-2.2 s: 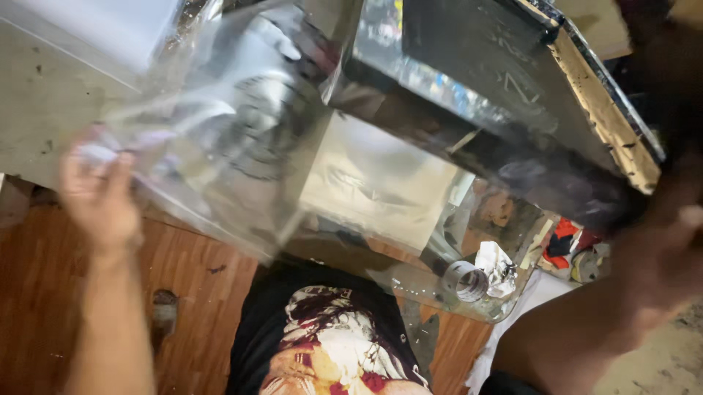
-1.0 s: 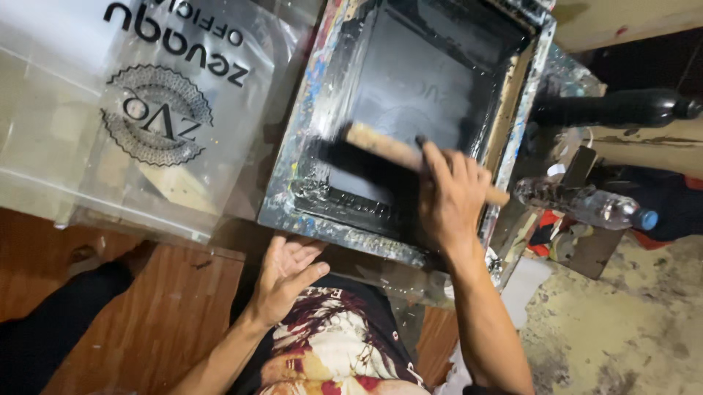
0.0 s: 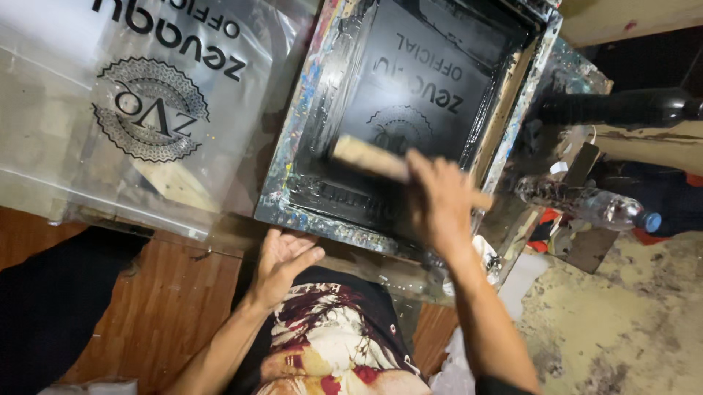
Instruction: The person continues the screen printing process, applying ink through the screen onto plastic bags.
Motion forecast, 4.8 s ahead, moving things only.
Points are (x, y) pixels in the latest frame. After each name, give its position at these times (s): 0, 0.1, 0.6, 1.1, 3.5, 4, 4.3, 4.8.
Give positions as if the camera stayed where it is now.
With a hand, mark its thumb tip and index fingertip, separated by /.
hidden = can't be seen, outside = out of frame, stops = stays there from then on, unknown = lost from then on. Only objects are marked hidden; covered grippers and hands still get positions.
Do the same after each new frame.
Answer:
paint-stained screen printing frame: (412, 108) (410, 105) (411, 102) (404, 102) hidden hidden hidden (365, 77)
wooden squeegee: (409, 173) (399, 197) (407, 153) (464, 15) hidden hidden hidden (451, 184)
clear plastic bag: hidden hidden hidden hidden (259, 226) outside outside outside
left hand: (317, 262)/(296, 231) (310, 250)/(295, 228) (309, 234)/(306, 233) (307, 235)/(311, 241) (149, 203)/(134, 170) outside outside (253, 323)/(229, 224)
right hand: (416, 198)/(410, 165) (402, 219)/(399, 183) (403, 181)/(405, 141) (446, 51)/outside unknown

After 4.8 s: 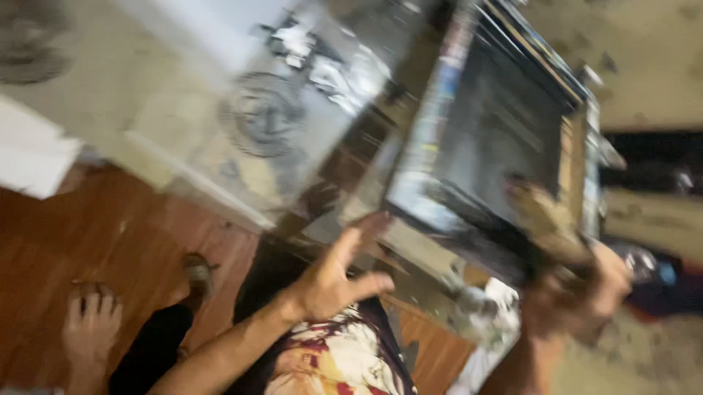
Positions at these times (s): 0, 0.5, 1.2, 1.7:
paint-stained screen printing frame: (500, 137) (526, 171) (518, 162) (513, 157)
wooden squeegee: (555, 230) (508, 253) (560, 156) (495, 219)
left hand: (391, 291)/(382, 219) (407, 286)/(392, 245) (406, 259)/(384, 251) (395, 248)/(385, 239)
right hand: (560, 259)/(591, 249) (504, 270)/(510, 243) (558, 180)/(569, 144) (484, 238)/(497, 207)

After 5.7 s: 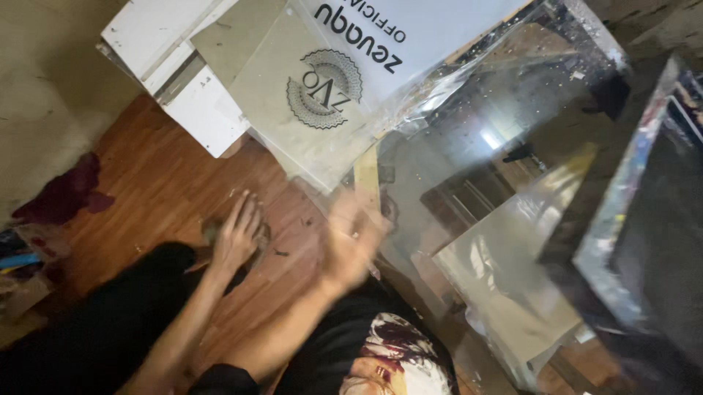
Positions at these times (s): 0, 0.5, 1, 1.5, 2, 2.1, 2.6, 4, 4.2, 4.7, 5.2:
paint-stained screen printing frame: (654, 241) (585, 216) (579, 222) (578, 213) (578, 213) (578, 212) (582, 214) outside outside outside (620, 225)
wooden squeegee: hidden (656, 265) (679, 178) (542, 291) (573, 249) (595, 229) (682, 176) hidden hidden outside (624, 333)
clear plastic bag: (516, 269) hidden hidden hidden hidden hidden hidden (545, 242) (551, 243) (449, 150) (405, 126)
left hand: (378, 229)/(365, 200) (446, 317)/(431, 293) (441, 312)/(425, 295) (432, 283)/(425, 275) (440, 281)/(438, 285) (442, 282)/(440, 289) (453, 293)/(453, 295) (462, 259)/(456, 237) (468, 261)/(472, 259) (347, 168)/(337, 142) (467, 333)/(462, 299)
right hand: (636, 330)/(655, 320) (666, 290)/(684, 268) (667, 205)/(684, 171) (538, 305)/(553, 278) (555, 268)/(584, 234) (578, 251)/(610, 215) (667, 201)/(701, 168) outside outside outside (652, 376)/(665, 355)

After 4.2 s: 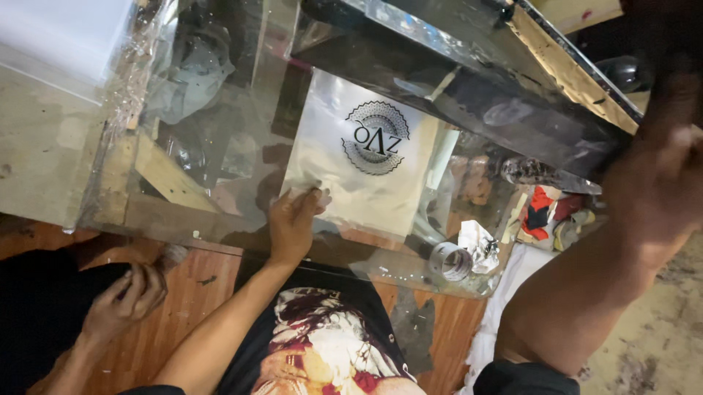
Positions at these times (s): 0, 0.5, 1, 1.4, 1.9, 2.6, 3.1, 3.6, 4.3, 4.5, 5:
paint-stained screen printing frame: (494, 60) (472, 73) (404, 95) (386, 102) (384, 103) (390, 106) (389, 106) stops
wooden squeegee: hidden (690, 69) (455, 177) outside outside outside stops
clear plastic bag: (368, 143) (212, 109) (137, 110) (137, 110) hidden hidden hidden hidden hidden hidden hidden
small black rag: hidden hidden hidden hidden hidden (508, 125) (349, 152) (349, 151) (364, 151) (359, 153) (357, 150)
left hand: (316, 200)/(323, 195) (123, 187)/(80, 168) (339, 267)/(324, 238) (321, 239)/(299, 246) (313, 246)/(306, 242) (319, 239)/(304, 241) (321, 252)/(307, 232) (330, 245)/(315, 225) (334, 235)/(319, 215) (338, 235)/(322, 213) (334, 238)/(320, 223)
right hand: (688, 73)/(653, 103) (668, 113)/outside (464, 211)/(464, 188) (466, 47)/outside (449, 5)/outside (517, 129)/(519, 116) (360, 166)/(358, 156) (371, 168)/(361, 167) (389, 172)/(382, 163) (380, 172)/(376, 160) (373, 165)/(365, 165)

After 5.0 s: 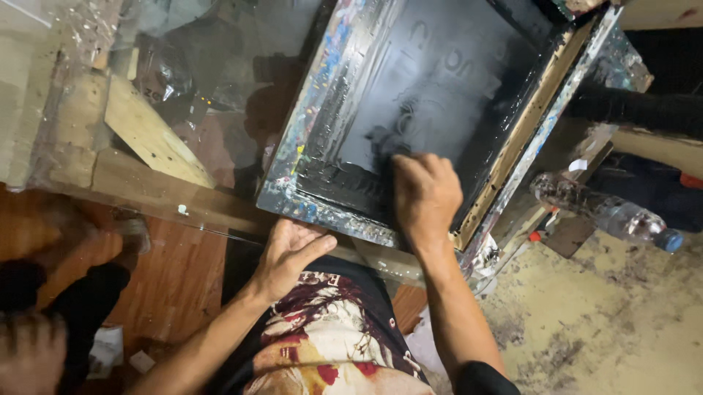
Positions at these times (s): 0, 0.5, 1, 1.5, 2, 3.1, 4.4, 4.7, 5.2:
paint-stained screen printing frame: (431, 97) (432, 95) (434, 98) (434, 103) (422, 104) (440, 84) (441, 95) (428, 87) (434, 97)
wooden squeegee: (588, 4) (588, 4) (588, 4) (588, 4) (588, 4) (588, 4) (482, 131) outside (513, 54)
small black rag: (387, 148) (386, 139) (390, 153) (550, 168) (573, 191) (574, 123) (563, 125) stops
left hand: (341, 247)/(325, 218) (351, 243)/(326, 213) (340, 242)/(322, 224) (331, 242)/(318, 250) (324, 239)/(335, 233) (323, 236)/(297, 240) (325, 242)/(294, 245) (326, 243)/(329, 220) (318, 236)/(301, 238)
right hand: (402, 171)/(393, 170) (393, 160)/(388, 161) (407, 168)/(404, 165) (565, 176)/(576, 167) (594, 205)/(607, 183) (587, 146)/(628, 120) (467, 140)/(478, 109) (545, 4)/outside (489, 80)/(506, 35)

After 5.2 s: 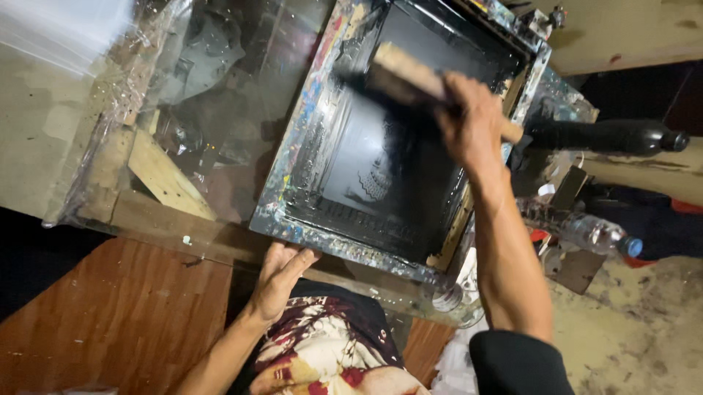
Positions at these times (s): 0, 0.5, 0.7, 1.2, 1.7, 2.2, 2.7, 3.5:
paint-stained screen printing frame: (401, 134) (408, 129) (407, 128) (404, 127) (391, 124) (390, 123) (419, 128) (509, 146)
wooden squeegee: (445, 93) (408, 209) (389, 216) (401, 162) (454, 30) outside (500, 30) hidden
left hand: (308, 260)/(294, 263) (305, 250)/(300, 235) (304, 245)/(300, 233) (307, 245)/(307, 248) (301, 245)/(275, 271) (311, 263)/(278, 280) (356, 307)/(337, 261) (292, 217)/(283, 200)
right hand: (440, 116)/(445, 82) (404, 225)/(412, 198) (386, 233)/(389, 205) (396, 190)/(404, 150) (441, 69)/(460, 15) (466, 28)/outside (503, 259)/(524, 198) (529, 263)/(624, 261)

